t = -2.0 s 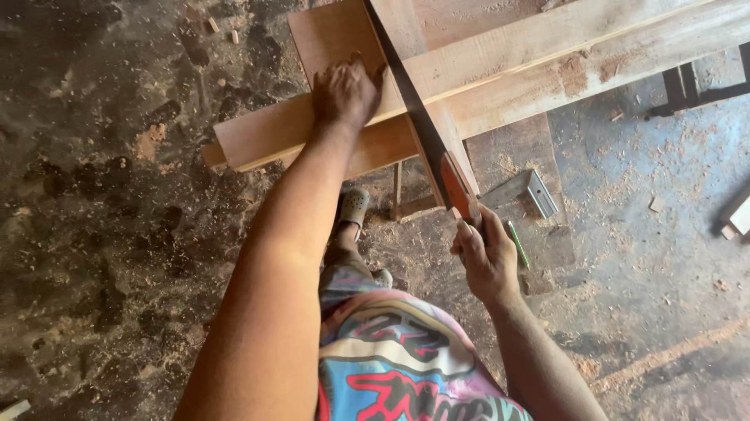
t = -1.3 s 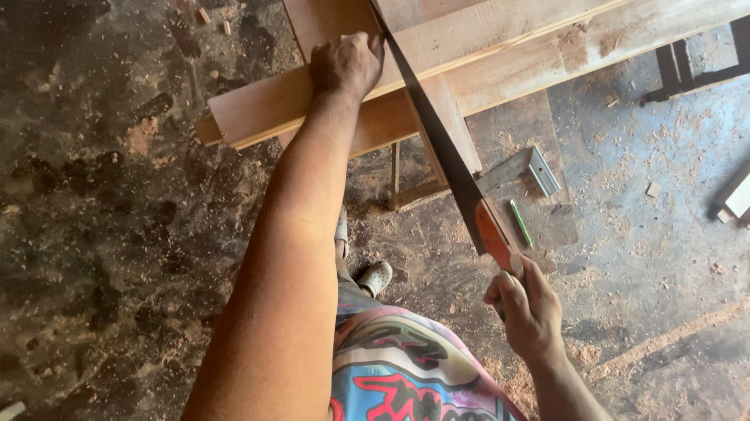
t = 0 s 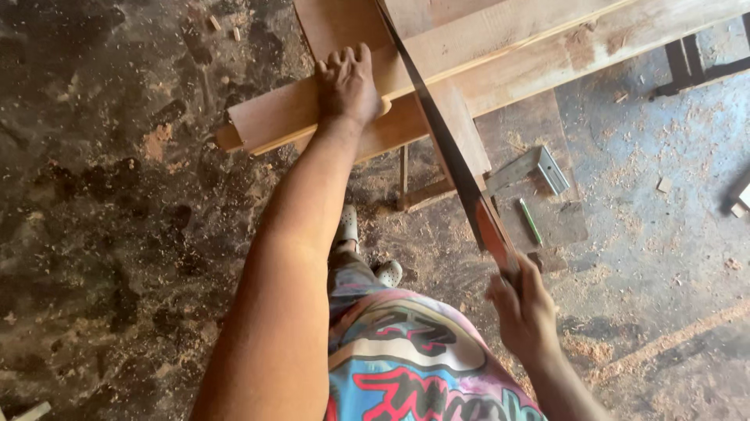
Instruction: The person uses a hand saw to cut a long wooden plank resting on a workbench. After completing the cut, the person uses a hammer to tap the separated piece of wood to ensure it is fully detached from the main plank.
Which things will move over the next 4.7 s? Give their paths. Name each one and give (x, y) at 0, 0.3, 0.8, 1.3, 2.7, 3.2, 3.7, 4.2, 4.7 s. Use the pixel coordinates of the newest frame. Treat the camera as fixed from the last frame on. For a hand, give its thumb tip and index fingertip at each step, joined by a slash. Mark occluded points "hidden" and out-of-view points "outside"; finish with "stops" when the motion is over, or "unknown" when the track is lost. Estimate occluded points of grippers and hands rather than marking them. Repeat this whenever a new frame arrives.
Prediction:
hand saw with orange and black handle: (464, 181) (422, 58) (435, 73) (442, 100) (459, 163) (443, 116) (428, 74) (418, 49) (444, 45)
long grooved wooden plank: (457, 49) (464, 44) (472, 47) (465, 45) (476, 43) (468, 42) (465, 41) (474, 44) (488, 33)
left hand: (362, 90)/(356, 46) (380, 99)/(364, 52) (383, 100)/(375, 56) (377, 95)/(368, 53) (375, 91)/(368, 52) (385, 97)/(368, 43) (381, 92)/(367, 38) (353, 63)/(344, 38) (388, 59)/(379, 41)
right hand: (498, 269)/(502, 244) (454, 132)/(456, 129) (467, 163)/(468, 155) (476, 185)/(476, 180) (477, 244)/(489, 231) (466, 199)/(476, 195) (451, 162)/(463, 159) (443, 139)/(452, 135) (458, 127)/(473, 127)

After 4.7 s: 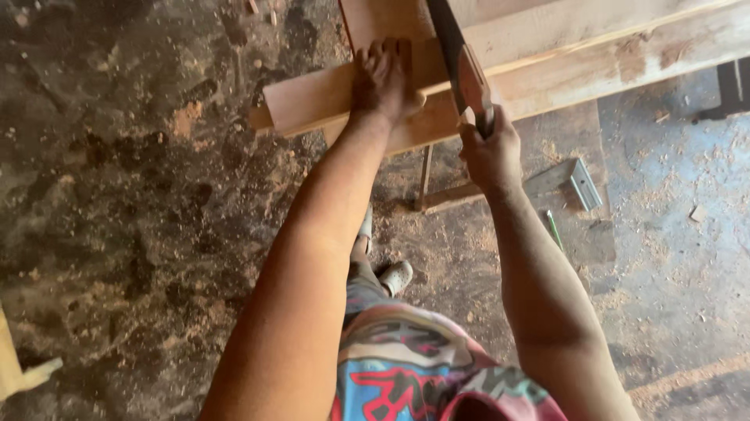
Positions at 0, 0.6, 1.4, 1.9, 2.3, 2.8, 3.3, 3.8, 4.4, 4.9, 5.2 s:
hand saw with orange and black handle: (455, 53) (437, 83) (474, 216) (468, 183) (443, 62) (434, 72) (450, 128) (476, 205) (490, 215) (484, 221) (440, 62)
long grooved wooden plank: (498, 43) (497, 57) (487, 56) (496, 55) (500, 52) (485, 57) (485, 60) (490, 56) (493, 53) (487, 58) (502, 51)
left hand: (399, 65)/(392, 48) (393, 100)/(387, 60) (391, 113)/(374, 66) (395, 109)/(382, 60) (399, 101)/(394, 61) (385, 94)/(385, 59) (384, 98)/(380, 66) (391, 107)/(380, 65) (390, 104)/(381, 67) (382, 105)/(375, 66) (398, 101)/(395, 57)
right hand: (466, 133)/(480, 134) (458, 170)/(466, 170) (493, 290)/(504, 276) (485, 265)/(495, 249) (457, 154)/(465, 155) (453, 162)/(466, 158) (480, 225)/(495, 204) (495, 280)/(507, 267) (512, 300)/(524, 279) (502, 296)/(511, 276) (459, 151)/(468, 149)

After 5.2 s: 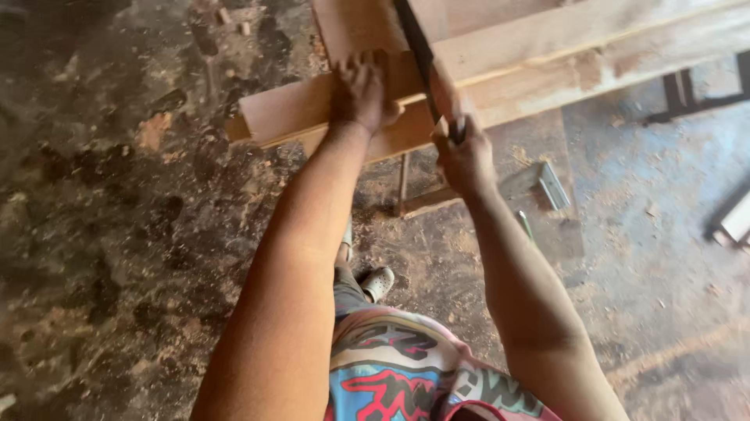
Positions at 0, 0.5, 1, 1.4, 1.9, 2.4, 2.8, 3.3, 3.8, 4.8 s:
hand saw with orange and black handle: (427, 61) (432, 74) (446, 136) (471, 214) (457, 174) (439, 122) (431, 80) (438, 116) (472, 182) (476, 202)
left hand: (384, 100)/(381, 56) (387, 94)/(379, 57) (372, 92)/(373, 54) (377, 108)/(364, 64) (383, 104)/(376, 63) (376, 85)/(375, 60) (378, 90)/(381, 62) (378, 99)/(378, 62) (389, 98)/(384, 56) (386, 104)/(374, 53)
right hand: (445, 150)/(454, 148) (453, 168)/(461, 156) (473, 217)/(484, 202) (489, 287)/(499, 273) (478, 256)/(489, 245) (461, 202)/(471, 196) (452, 167)/(462, 159) (464, 199)/(477, 185) (493, 256)/(507, 239) (494, 273)/(506, 258)

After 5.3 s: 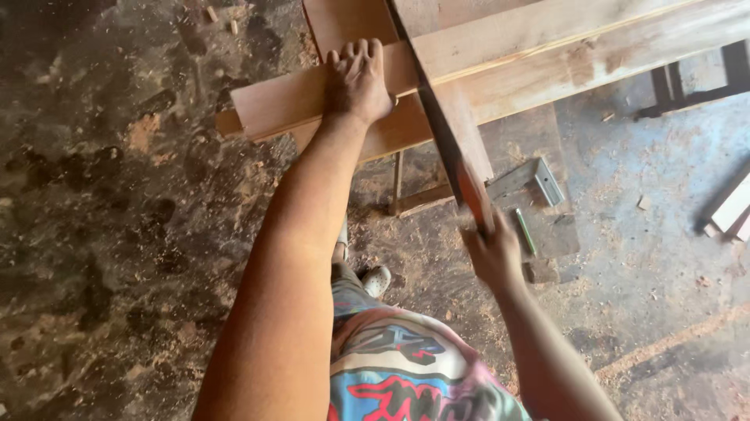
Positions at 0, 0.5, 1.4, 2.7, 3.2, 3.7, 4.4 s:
hand saw with orange and black handle: (446, 143) (443, 100) (449, 147) (433, 100) (532, 166) (526, 198) (630, 269)
long grooved wooden plank: (475, 43) (483, 35) (479, 48) (499, 54) (511, 92) (498, 122) (431, 99)
left hand: (377, 90)/(374, 45) (382, 78)/(380, 32) (375, 89)/(368, 39) (380, 94)/(379, 56) (356, 161)/(334, 128) (354, 180)/(352, 136) (335, 140)/(318, 107)
right hand: (471, 228)/(480, 219) (457, 181)/(466, 178) (469, 224)/(478, 214) (457, 189)/(463, 190) (515, 270)/(519, 269) (498, 295)/(503, 296) (561, 356)/(569, 343)

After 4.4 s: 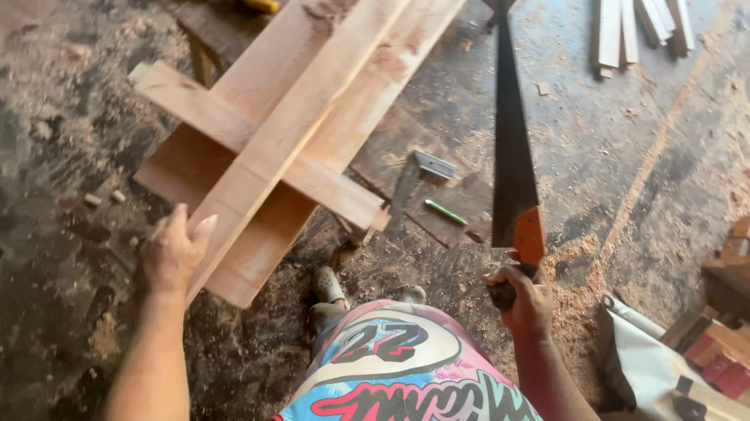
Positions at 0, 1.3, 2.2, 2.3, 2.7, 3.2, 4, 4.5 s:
hand saw with orange and black handle: (514, 164) (603, 181) (509, 36) (512, 5) outside (477, 12) stops
long grooved wooden plank: (299, 117) (242, 69) (242, 69) (242, 69) (242, 69) (242, 69) (242, 69) (328, 220)
claw hammer: hidden hidden outside outside outside outside outside (594, 141)
left hand: (214, 219)/(183, 201) (499, 185)/(491, 179) (291, 212)/(283, 206) (295, 200)/(286, 194) (269, 191)/(250, 182) (335, 244)/(314, 242) (305, 278)/(278, 280) (315, 273)/(273, 262)
right hand: (510, 268)/(512, 252) (620, 234)/(603, 236) (496, 98)/(493, 98) (486, 87)/(490, 78) (459, 65)/(470, 51) (479, 21)/(477, 7) (556, 18)/(564, 8) (567, 143)/(575, 132)

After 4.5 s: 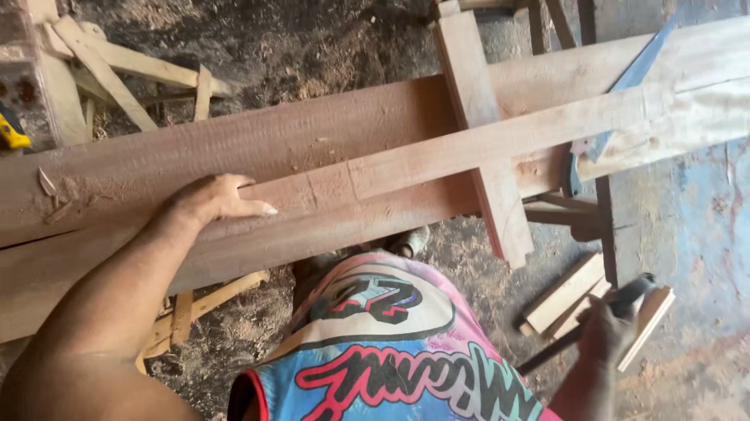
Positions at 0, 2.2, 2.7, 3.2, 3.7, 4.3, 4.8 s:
long grooved wooden plank: (334, 185) (543, 214) stops
claw hammer: (600, 318) (526, 290) (445, 347) (459, 351) (493, 336) (536, 368) outside
chisel with yellow and black handle: (9, 131) (216, 90) (446, 184) (497, 166) (522, 205) (523, 220) (523, 235)
left hand: (270, 217)/(248, 180) (104, 43)/(149, 36) (434, 139)/(437, 115) (480, 173)/(483, 141) (509, 215)/(514, 188) (509, 206)/(516, 182) (508, 218)/(519, 199)
right hand: (594, 294)/(611, 290) (504, 282)/(512, 266) (412, 349)/(417, 342) (424, 364)/(426, 365) (443, 338)/(450, 332) (471, 354)/(480, 334) (533, 377)/(596, 366)

